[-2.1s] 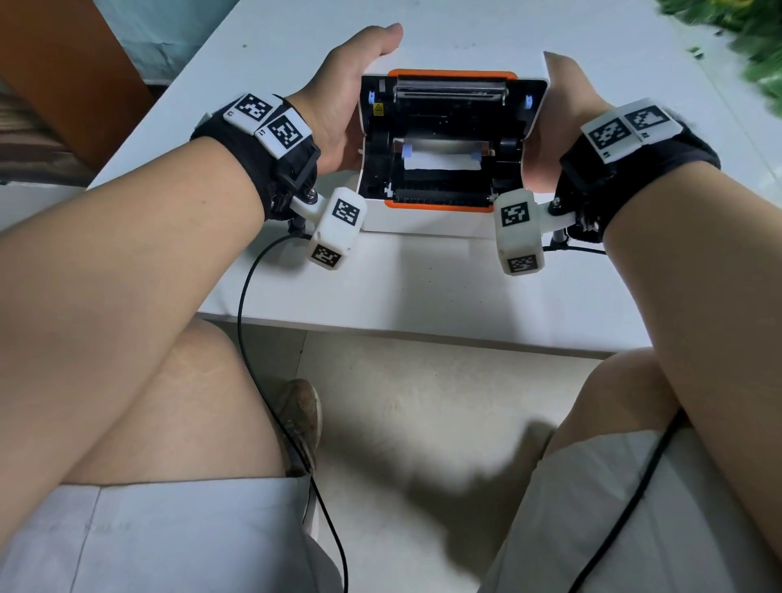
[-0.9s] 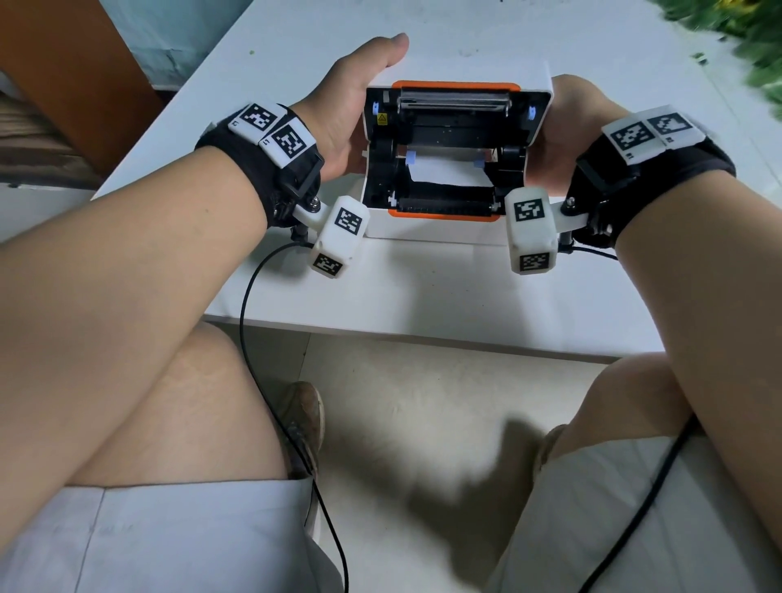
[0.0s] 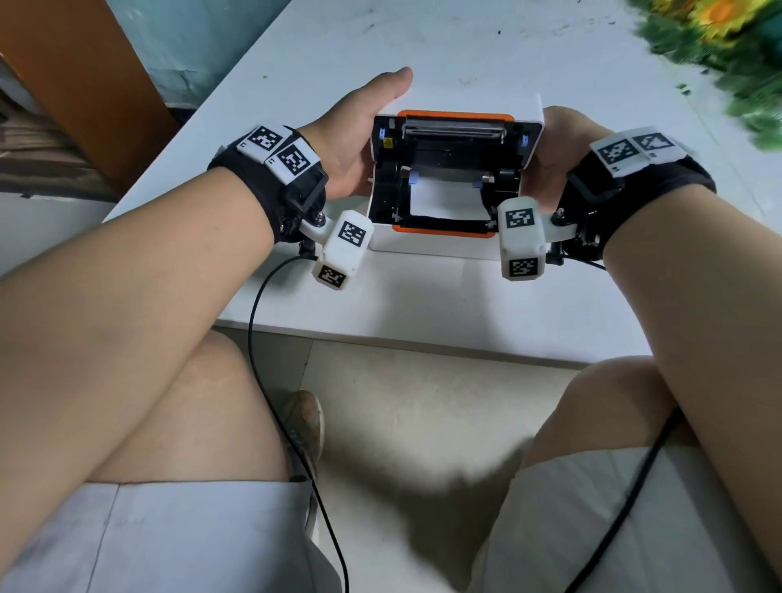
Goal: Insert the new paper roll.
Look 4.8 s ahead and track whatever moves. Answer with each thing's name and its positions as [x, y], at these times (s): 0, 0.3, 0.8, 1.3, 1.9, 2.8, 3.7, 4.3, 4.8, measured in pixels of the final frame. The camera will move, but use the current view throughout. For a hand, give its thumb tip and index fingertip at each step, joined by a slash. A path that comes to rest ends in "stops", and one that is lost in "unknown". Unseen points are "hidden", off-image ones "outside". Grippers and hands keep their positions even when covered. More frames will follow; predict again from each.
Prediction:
white label paper strip: [446, 198] [449, 200] [449, 203] [452, 207] [451, 212] [450, 218] [448, 224] stops
left hand: [411, 79]/[415, 118] [411, 82]/[415, 118] [418, 86]/[396, 107] [421, 88]/[428, 140] [419, 87]/[421, 132] [419, 88]/[422, 131] [416, 88]/[427, 124] [416, 88]/[425, 119] [415, 95]/[427, 123]
right hand: [514, 146]/[475, 147] [509, 74]/[477, 126] [479, 86]/[473, 127] [485, 77]/[476, 113] [488, 83]/[474, 118] [487, 87]/[469, 123] [488, 85]/[469, 127] [485, 82]/[474, 125] [484, 87]/[475, 120]

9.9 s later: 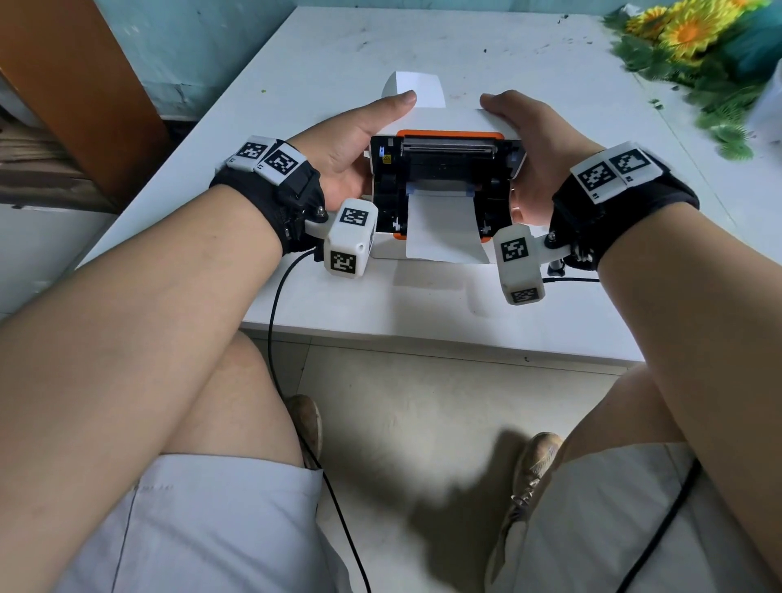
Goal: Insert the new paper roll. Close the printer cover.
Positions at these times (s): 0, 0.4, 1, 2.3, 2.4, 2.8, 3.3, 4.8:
white and orange label printer: [444, 187] [443, 186] [443, 188] [443, 191] [444, 191] [445, 195] [444, 202] [444, 206]
left hand: [414, 105]/[425, 131] [418, 113]/[425, 145] [415, 118]/[423, 139] [415, 133]/[414, 150] [412, 135]/[415, 151] [417, 150]/[409, 154] [410, 171]/[400, 158] [402, 221]/[403, 169]
right hand: [474, 105]/[474, 138] [479, 109]/[476, 142] [481, 107]/[475, 139] [482, 124]/[479, 144] [483, 124]/[477, 143] [483, 137]/[476, 149] [481, 158]/[469, 156] [477, 206]/[480, 159]

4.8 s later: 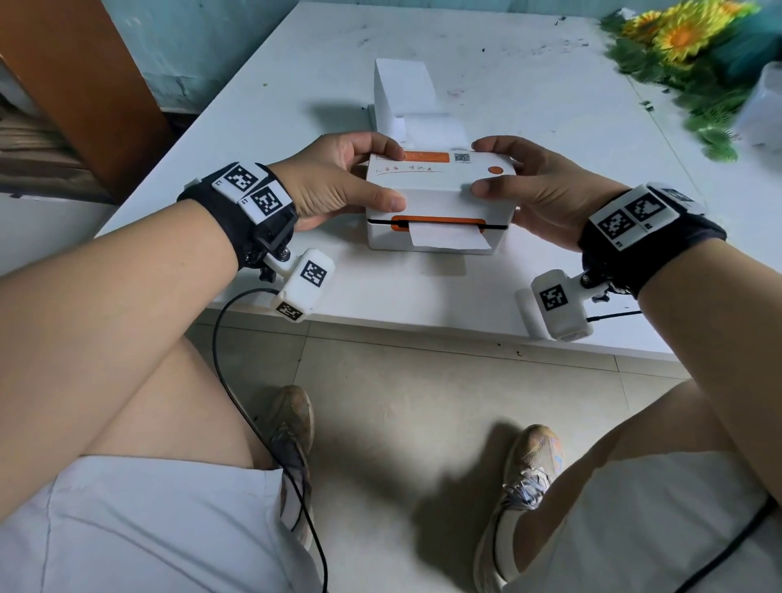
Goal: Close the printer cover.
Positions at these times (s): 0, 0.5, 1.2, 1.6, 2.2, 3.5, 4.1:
white and orange label printer: [439, 198] [439, 199] [446, 166] [448, 158] [450, 157] [411, 159] [400, 154]
white label paper strip: [448, 236] [448, 236] [448, 236] [448, 236] [448, 236] [448, 236] [402, 186]
left hand: [398, 211]/[400, 162] [393, 221]/[402, 163] [422, 156]/[404, 123] [424, 120]/[378, 134] [418, 134]/[409, 144] [378, 142]/[371, 153] [374, 174]/[337, 120]
right hand: [470, 198]/[474, 154] [475, 189]/[475, 150] [475, 130]/[514, 135] [485, 126]/[495, 165] [491, 136]/[498, 153] [453, 134]/[459, 176] [417, 192]/[424, 168]

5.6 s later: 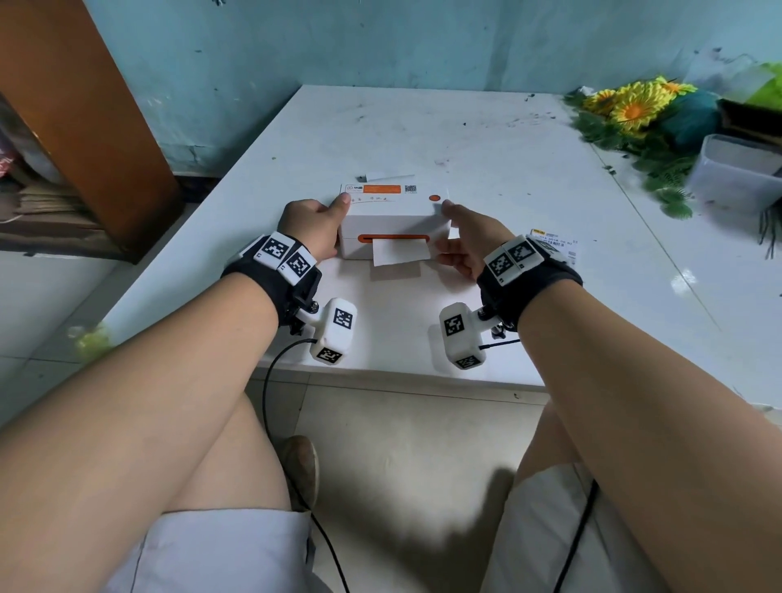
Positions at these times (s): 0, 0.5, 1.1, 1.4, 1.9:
left hand: [348, 191]/[337, 224] [343, 199]/[346, 228] [363, 197]/[350, 225] [366, 202]/[349, 220] [370, 206]/[350, 223]
right hand: [445, 203]/[441, 224] [452, 188]/[442, 228] [453, 200]/[447, 233] [448, 198]/[449, 235] [447, 208]/[447, 233]

